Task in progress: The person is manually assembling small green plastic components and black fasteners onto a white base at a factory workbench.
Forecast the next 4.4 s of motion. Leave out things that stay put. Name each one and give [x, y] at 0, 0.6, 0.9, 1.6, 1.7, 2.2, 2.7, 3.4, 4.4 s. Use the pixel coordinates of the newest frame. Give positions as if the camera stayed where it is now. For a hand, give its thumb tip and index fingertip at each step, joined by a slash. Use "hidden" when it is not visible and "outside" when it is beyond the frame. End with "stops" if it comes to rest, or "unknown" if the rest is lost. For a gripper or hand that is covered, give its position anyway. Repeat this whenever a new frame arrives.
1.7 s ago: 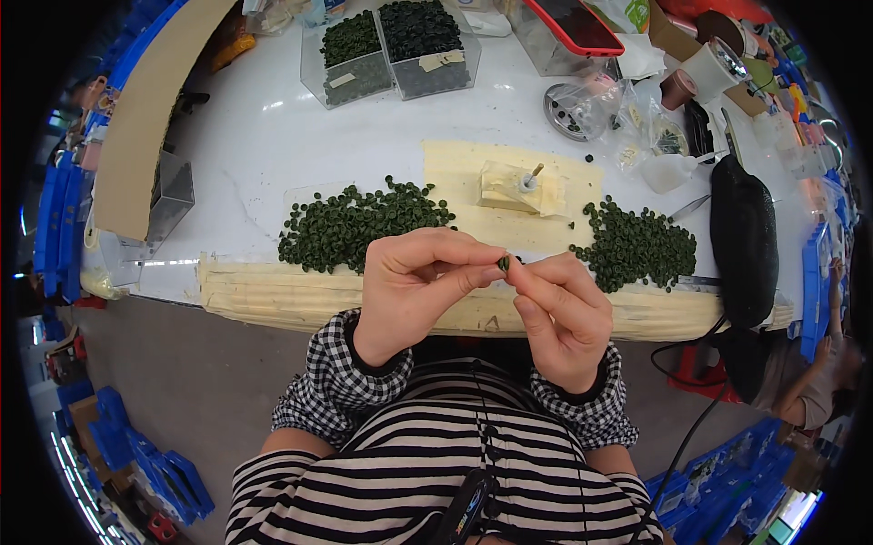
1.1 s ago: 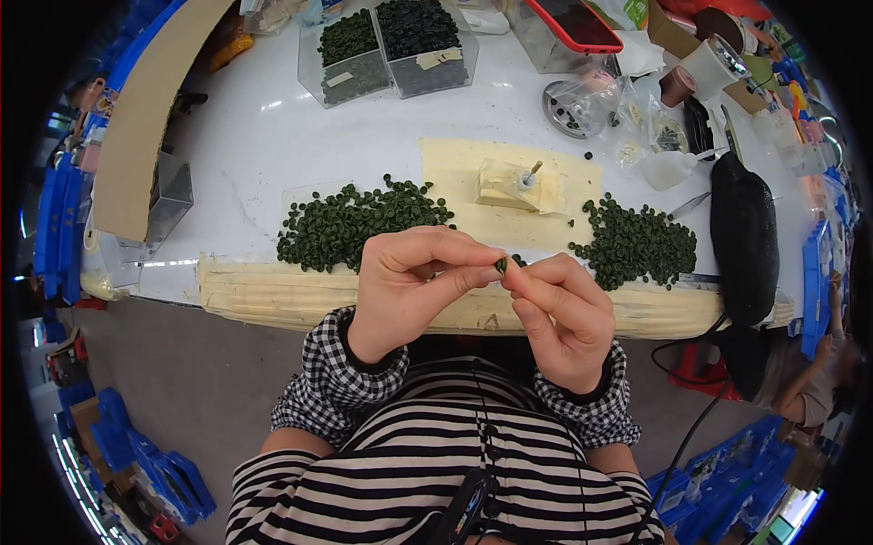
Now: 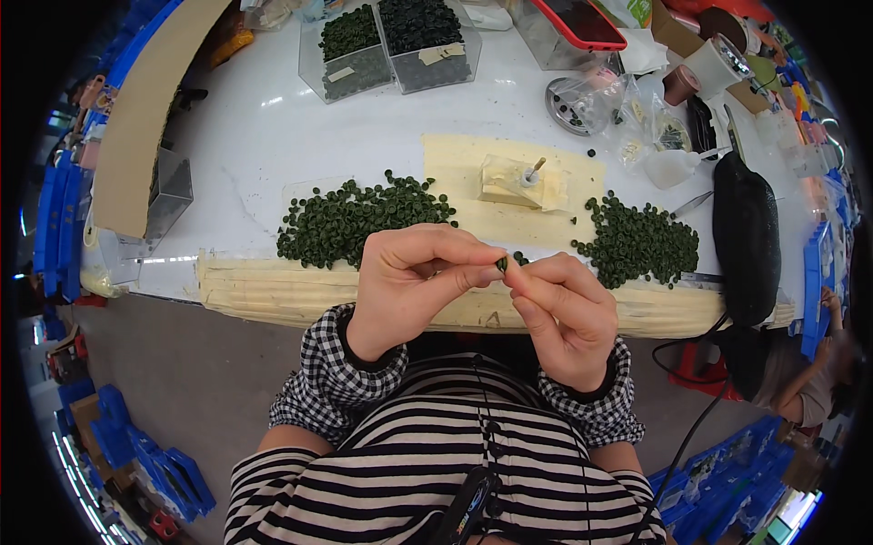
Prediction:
thin glue applicator with wooden handle: [536, 168] [536, 168] [536, 168] [536, 168] [536, 168] [536, 168] [536, 168] [581, 196] [553, 168]
left hand: [484, 275]/[497, 253] [488, 270]/[497, 245] [490, 273]/[500, 248] [488, 268]/[500, 249] [491, 263]/[500, 249] [451, 240]/[456, 226] [439, 253]/[439, 243] [446, 231]/[475, 213] [457, 246]/[479, 224]
right hand: [509, 298]/[505, 262] [511, 293]/[511, 256] [511, 292]/[512, 257] [518, 290]/[519, 253] [539, 278]/[544, 241] [511, 283]/[507, 259] [564, 242]/[566, 224] [591, 194]/[601, 185] [563, 168]/[574, 164]

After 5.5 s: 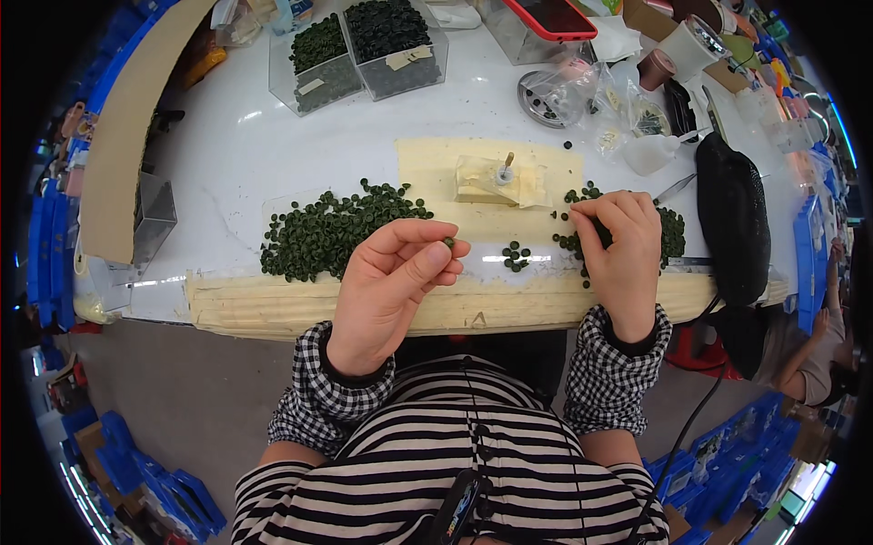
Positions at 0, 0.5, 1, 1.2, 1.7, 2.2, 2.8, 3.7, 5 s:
small green plastic button: [449, 243] [461, 246] [482, 257] [481, 254] [480, 254] [481, 253] [479, 258] [485, 262] [486, 270]
tiny green plastic insert: hidden [563, 215] [491, 250] [488, 251] [484, 256] [483, 253] [482, 258] [488, 262] [488, 270]
left hand: [430, 249]/[445, 226] [446, 258]/[457, 230] [470, 271]/[475, 245] [470, 270]/[473, 244] [470, 268]/[475, 244] [466, 271]/[475, 242] [465, 274]/[473, 253] [469, 279]/[477, 256] [470, 280]/[479, 259]
right hand: [580, 218]/[584, 212] [570, 227]/[575, 221] [497, 259]/[503, 247] [494, 262]/[495, 247] [494, 269]/[495, 249] [490, 283]/[487, 255] [488, 289]/[482, 263] [492, 291]/[490, 261] [492, 297]/[488, 268]

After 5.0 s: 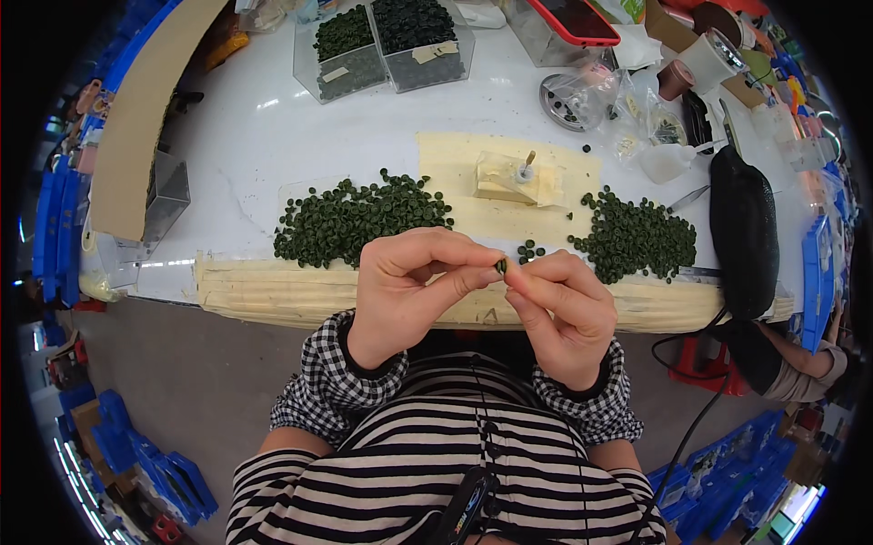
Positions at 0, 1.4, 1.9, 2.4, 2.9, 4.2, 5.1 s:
thin glue applicator with wooden handle: [528, 162] [528, 162] [528, 162] [528, 162] [528, 162] [521, 247] [530, 167]
small green plastic button: [501, 266] [504, 253] [514, 251] [514, 251] [514, 251] hidden hidden
small green plastic button: hidden hidden hidden hidden hidden [479, 257] [468, 243]
left hand: [485, 275]/[494, 254] [486, 265]/[498, 248] [460, 235]/[467, 221] [445, 214]/[446, 203] [438, 213]/[440, 203] [464, 254]/[488, 237] [449, 242]/[468, 221]
right hand: [505, 293]/[504, 264] [528, 280]/[530, 246] [575, 255]/[579, 226] [565, 251]/[568, 222] [543, 161]/[547, 147] [538, 230]/[535, 223] [539, 167]/[549, 159]

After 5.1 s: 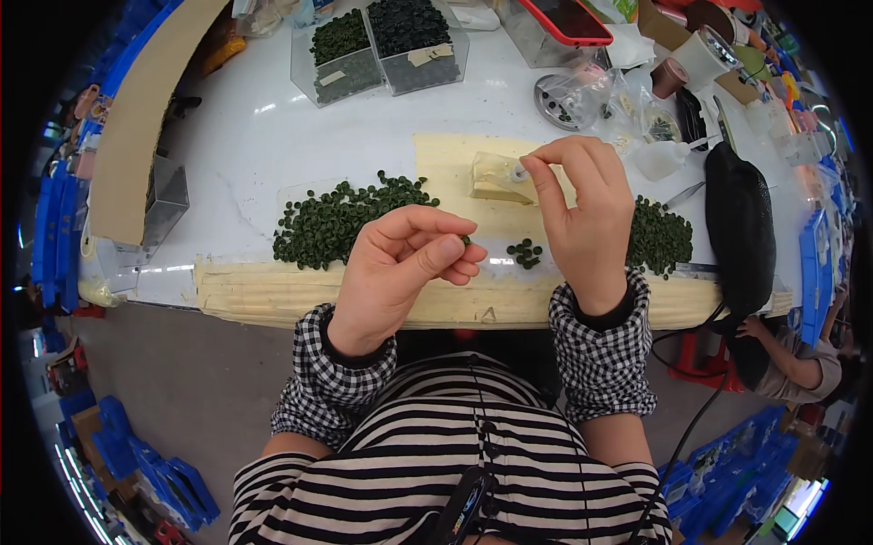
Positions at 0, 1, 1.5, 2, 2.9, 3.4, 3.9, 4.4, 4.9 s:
small green plastic button: [465, 241] [452, 233] [477, 249] [496, 254] [493, 249] [493, 250] [489, 256] stops
tiny green plastic insert: hidden hidden [560, 230] [501, 253] [495, 249] [496, 249] [492, 256] stops
left hand: [446, 241]/[466, 220] [440, 246]/[446, 221] [469, 260]/[472, 238] [483, 272]/[487, 246] [478, 262]/[487, 233] [474, 262]/[485, 244] [475, 269]/[484, 248] stops
right hand: [534, 165]/[544, 157] [586, 196]/[591, 194] [564, 237]/[567, 228] [506, 260]/[507, 248] [500, 274]/[498, 252] [497, 280]/[495, 252] stops

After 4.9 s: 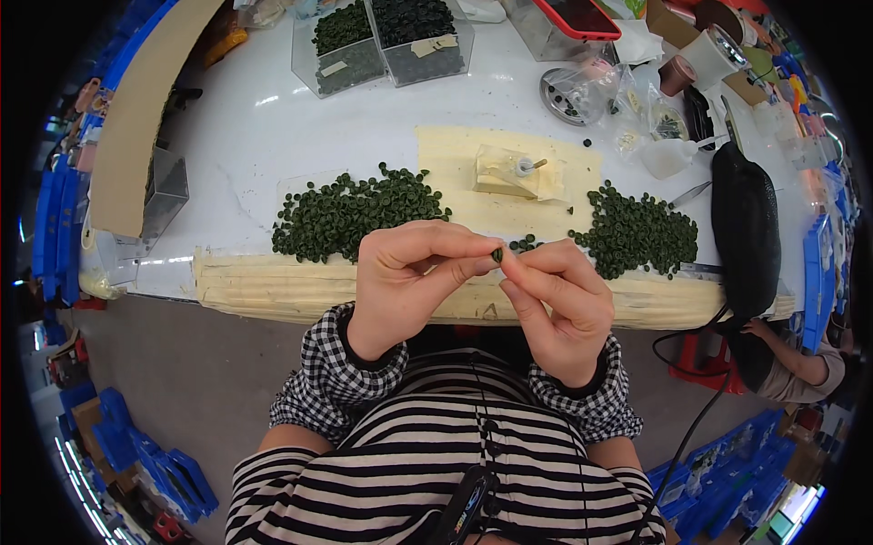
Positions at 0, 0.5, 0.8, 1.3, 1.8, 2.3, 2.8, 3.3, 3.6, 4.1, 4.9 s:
small green plastic button: [496, 255] [500, 253] [506, 250] [505, 250] [504, 252] [507, 252] [506, 255] [511, 244] [510, 249] hidden hidden
tiny green plastic insert: [499, 255] [503, 253] [509, 250] [508, 250] [507, 252] [510, 252] [509, 255] [514, 244] hidden hidden hidden
left hand: [480, 265]/[493, 242] [482, 264]/[494, 240] [488, 264]/[495, 235] [488, 262]/[498, 240] [487, 261]/[501, 239] [490, 264]/[500, 239] [486, 262]/[502, 242] [492, 250]/[500, 237] [485, 250]/[498, 233] [442, 238]/[449, 222] [439, 235]/[449, 216]

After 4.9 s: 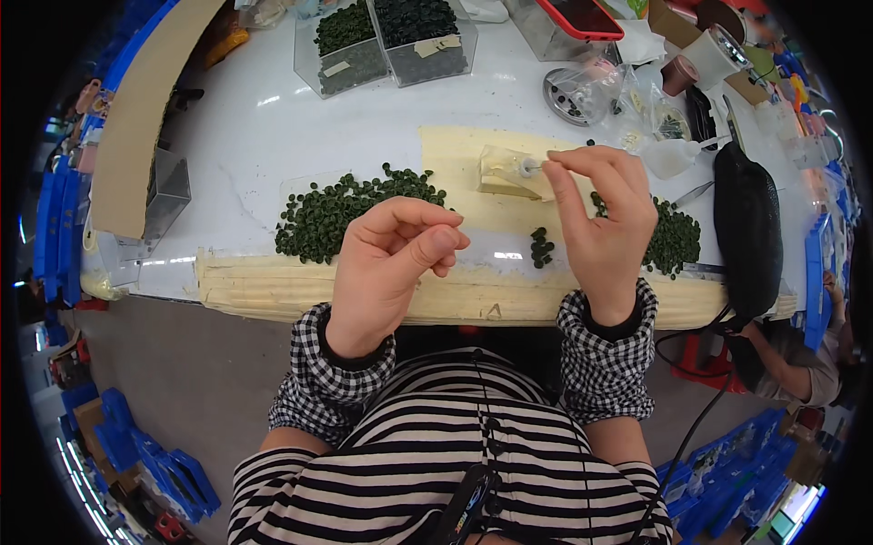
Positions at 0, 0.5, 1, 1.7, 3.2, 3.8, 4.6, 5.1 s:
thin glue applicator with wooden handle: [543, 163] [539, 230] [530, 230] [537, 160] [543, 167] stops
small green plastic button: hidden [485, 234] [487, 241] [476, 236] [472, 234] [501, 252] [488, 244] [504, 244]
tiny green plastic insert: hidden hidden hidden hidden [586, 206] [532, 236] [523, 229] [513, 241]
left hand: [444, 236]/[454, 216] [458, 235]/[491, 215] [467, 244]/[489, 220] [453, 238]/[474, 219] [453, 240]/[466, 219] [485, 257]/[499, 234] [480, 254]/[487, 228] [492, 257]/[500, 228]
right hand: [565, 169]/[571, 158] [552, 220]/[549, 209] [539, 223]/[537, 213] [546, 165]/[557, 151] [599, 212]/[609, 209] [540, 249]/[545, 234] [534, 242]/[539, 228] [520, 256]/[522, 241]

